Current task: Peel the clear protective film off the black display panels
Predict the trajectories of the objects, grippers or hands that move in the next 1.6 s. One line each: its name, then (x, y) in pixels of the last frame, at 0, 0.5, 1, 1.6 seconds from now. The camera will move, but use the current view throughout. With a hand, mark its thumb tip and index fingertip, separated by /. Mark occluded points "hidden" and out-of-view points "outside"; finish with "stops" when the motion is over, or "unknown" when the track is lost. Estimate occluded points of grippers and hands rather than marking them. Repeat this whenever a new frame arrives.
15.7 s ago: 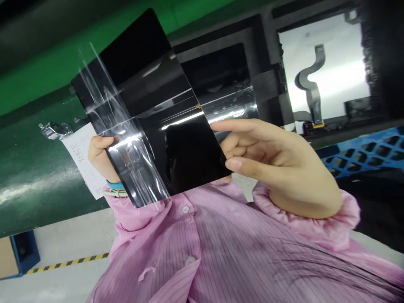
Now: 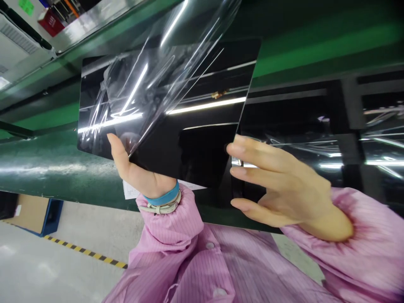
black display panel: (167, 114) (172, 143) (167, 144) (159, 150)
clear protective film: (145, 80) (154, 125) (149, 129) (143, 135)
left hand: (109, 131)/(135, 110) (128, 151)/(142, 139) unknown
right hand: (226, 193)/(225, 175) (238, 172)/(231, 148) (244, 172)/(237, 150) (282, 161)/(302, 138)

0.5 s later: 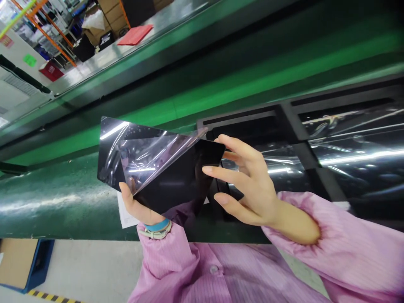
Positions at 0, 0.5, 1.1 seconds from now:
black display panel: (159, 170) (154, 172) (150, 176)
clear protective film: (144, 154) (140, 159) (135, 165)
right hand: (216, 190)/(204, 172) (219, 190)/(209, 173) (243, 179)/(247, 162)

